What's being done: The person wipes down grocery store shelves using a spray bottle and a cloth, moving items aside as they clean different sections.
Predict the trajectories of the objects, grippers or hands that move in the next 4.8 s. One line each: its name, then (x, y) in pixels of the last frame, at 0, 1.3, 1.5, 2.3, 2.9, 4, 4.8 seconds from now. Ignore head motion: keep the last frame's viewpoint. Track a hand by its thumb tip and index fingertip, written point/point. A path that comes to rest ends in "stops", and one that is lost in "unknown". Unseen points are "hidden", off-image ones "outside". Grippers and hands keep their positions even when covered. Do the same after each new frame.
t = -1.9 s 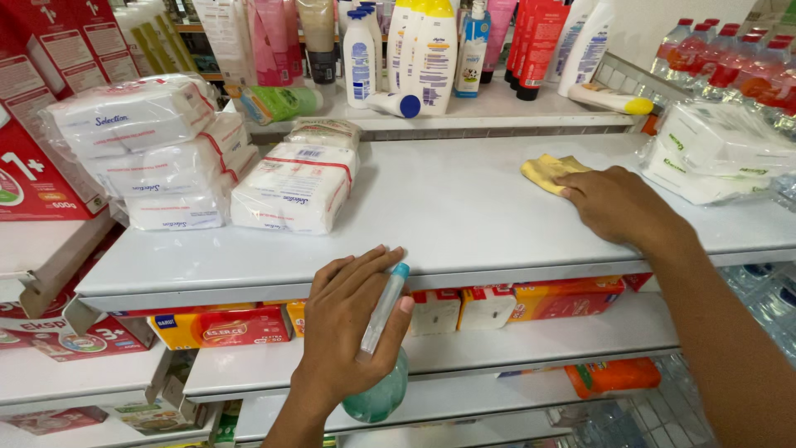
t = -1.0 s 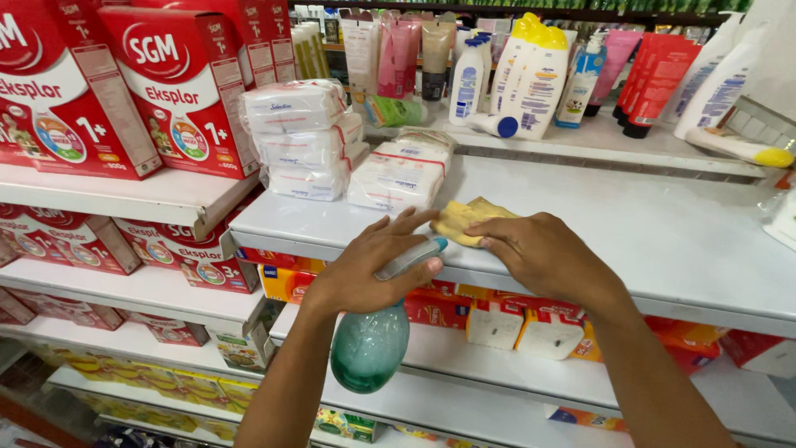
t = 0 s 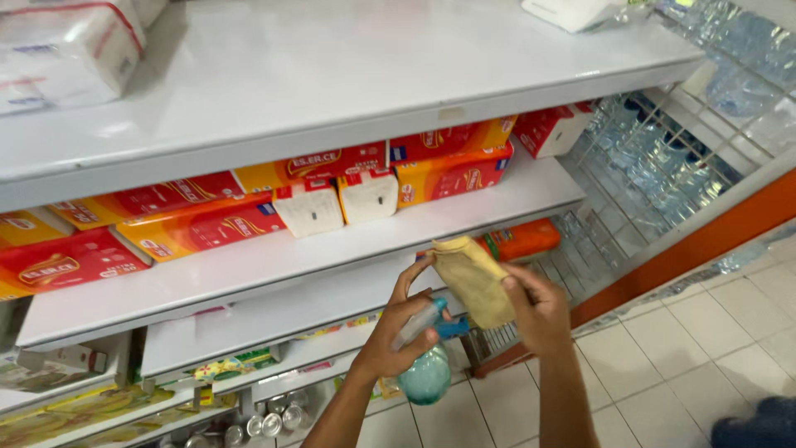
yellow cloth: (474, 281) (471, 216) (468, 215) (93, 305) (68, 310) (48, 328) (195, 280)
teal spray bottle: (423, 362) (353, 330) (324, 336) outside outside outside (86, 435)
left hand: (439, 333)/(445, 318) (337, 294)/(343, 276) (303, 307)/(315, 286) outside/(24, 387) outside/(33, 388) outside/(2, 388) (21, 346)/(86, 357)
right hand: (505, 279)/(499, 266) (468, 243)/(460, 225) (465, 246)/(459, 229) (72, 367)/(53, 318) (72, 350)/(40, 328) (56, 368)/(21, 343) (212, 308)/(190, 287)

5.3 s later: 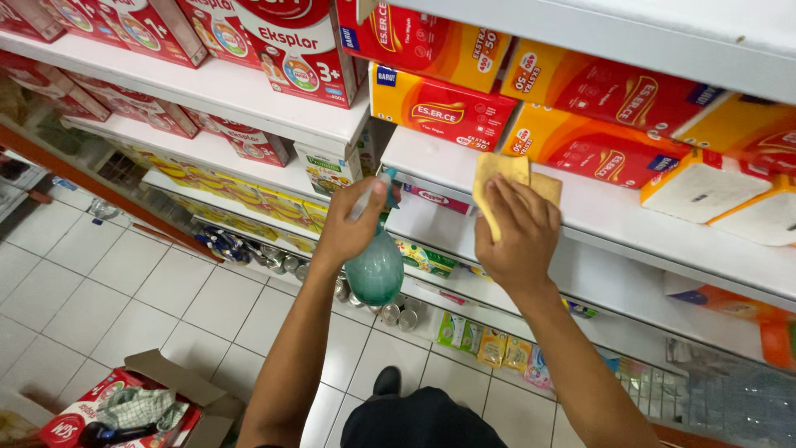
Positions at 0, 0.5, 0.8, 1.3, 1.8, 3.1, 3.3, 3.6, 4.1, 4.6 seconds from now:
yellow cloth: (512, 184) (412, 142) (476, 167) (428, 152) (607, 204) (642, 227) (559, 203) (432, 157) (632, 217) (572, 202)
teal spray bottle: (374, 255) (356, 241) (357, 239) (393, 232) (444, 241) (431, 243) (423, 249) (375, 238) (398, 239) (467, 255)
left hand: (382, 184)/(393, 201) (335, 186)/(363, 167) (343, 191)/(366, 171) (374, 215)/(395, 191) (457, 212)/(458, 201) (445, 212)/(454, 191) (433, 212)/(446, 199) (354, 191)/(382, 179) (416, 209)/(414, 193) (489, 223)/(488, 204)
right hand: (483, 215)/(490, 185) (395, 185)/(393, 144) (455, 202)/(456, 166) (421, 195)/(412, 159) (571, 226)/(580, 201) (609, 235)/(621, 213) (520, 217)/(536, 196) (399, 187)/(408, 152) (600, 230)/(614, 208) (547, 232)/(558, 202)

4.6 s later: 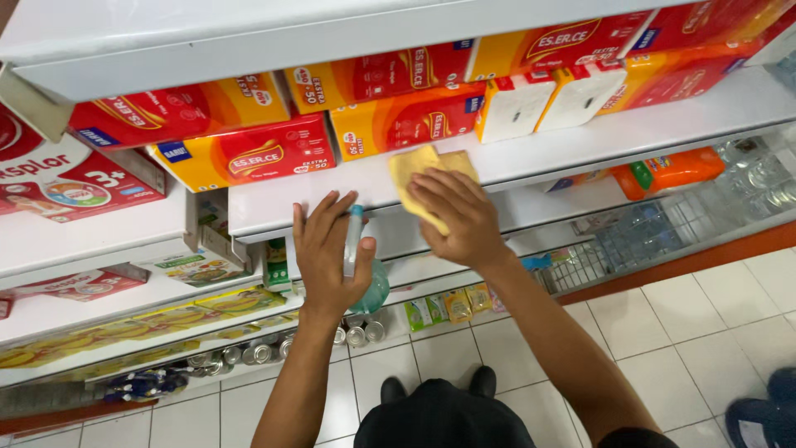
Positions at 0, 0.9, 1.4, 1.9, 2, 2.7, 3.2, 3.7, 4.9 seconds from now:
yellow cloth: (429, 177) (584, 145) (714, 131) (736, 132) (736, 134) (518, 158) (673, 134) (673, 130) (654, 146)
teal spray bottle: (368, 276) (467, 253) (522, 253) (568, 230) (577, 227) (484, 253) (507, 250) (569, 240) (580, 230)
left hand: (370, 237)/(360, 218) (479, 215)/(469, 199) (572, 169)/(548, 191) (647, 146)/(604, 177) (663, 141)/(617, 162) (498, 200)/(488, 183) (523, 204)/(512, 178) (591, 204)/(578, 185) (607, 223)/(583, 199)
right hand: (425, 213)/(417, 183) (575, 171)/(574, 150) (703, 156)/(707, 132) (723, 155)/(724, 134) (725, 156)/(727, 136) (501, 200)/(502, 170) (648, 154)/(651, 137) (659, 158)/(659, 136) (633, 174)/(633, 156)

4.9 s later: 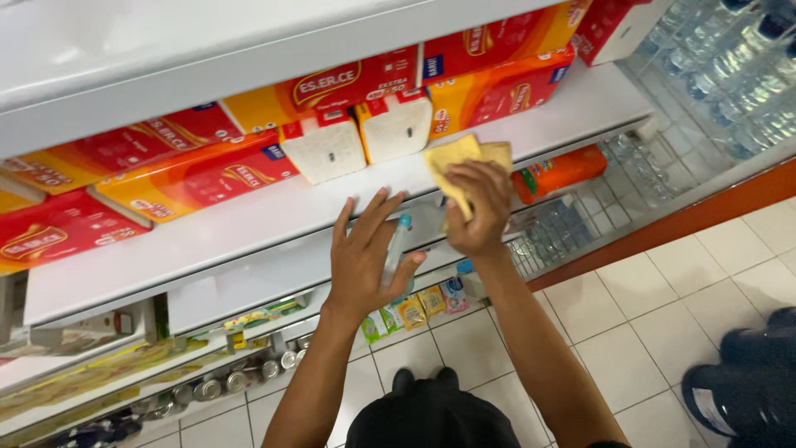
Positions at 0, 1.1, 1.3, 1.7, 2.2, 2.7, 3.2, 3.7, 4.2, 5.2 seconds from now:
yellow cloth: (465, 163) (456, 157) (510, 138) (632, 101) (688, 136) (716, 114) (598, 83) (627, 91) (621, 88) (604, 82)
teal spray bottle: (398, 264) (378, 294) (422, 279) (513, 241) (569, 201) (584, 200) (578, 199) (598, 210) stops
left hand: (422, 253)/(400, 229) (398, 260)/(380, 241) (444, 244)/(425, 222) (543, 204)/(519, 187) (619, 95)/(583, 137) (614, 111)/(589, 132) (593, 140)/(576, 141) (621, 142)/(599, 142) (619, 147)/(599, 146) (618, 149)/(598, 145)
right hand: (450, 194)/(450, 175) (451, 182)/(451, 162) (503, 163)/(505, 142) (614, 121)/(618, 101) (707, 147)/(691, 130) (702, 134)/(707, 103) (571, 95)/(564, 90) (625, 102)/(619, 91) (633, 110)/(629, 94) (597, 111)/(586, 93)

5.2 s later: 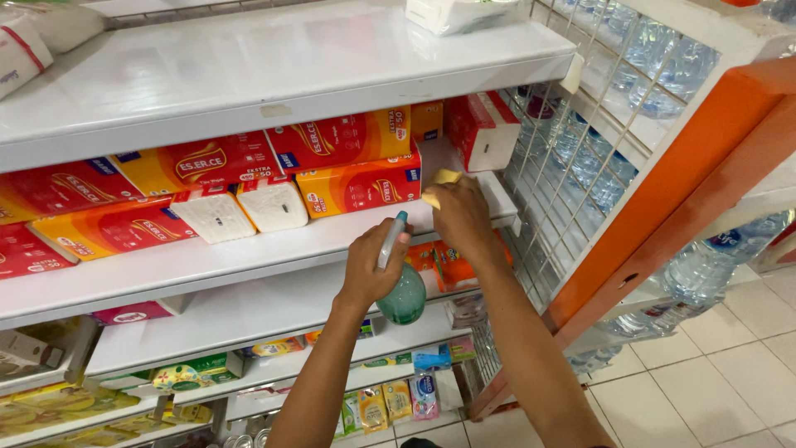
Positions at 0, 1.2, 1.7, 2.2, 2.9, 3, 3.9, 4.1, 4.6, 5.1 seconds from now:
yellow cloth: (443, 187) (378, 238) (280, 411) outside outside outside (125, 357) stops
teal spray bottle: (400, 284) (323, 325) outside outside outside outside (93, 407) (127, 356) (146, 342) (150, 335)
left hand: (407, 233)/(407, 230) (307, 298)/(313, 277) outside/(205, 438) outside outside outside outside (71, 406)/(50, 392) (115, 381)/(129, 375) (92, 425)/(106, 412)
right hand: (440, 208)/(429, 194) (366, 276)/(353, 250) (269, 412)/(260, 403) outside outside outside (138, 378)/(143, 373) (159, 336)/(167, 334) (151, 381)/(132, 343) (127, 408)/(110, 381)

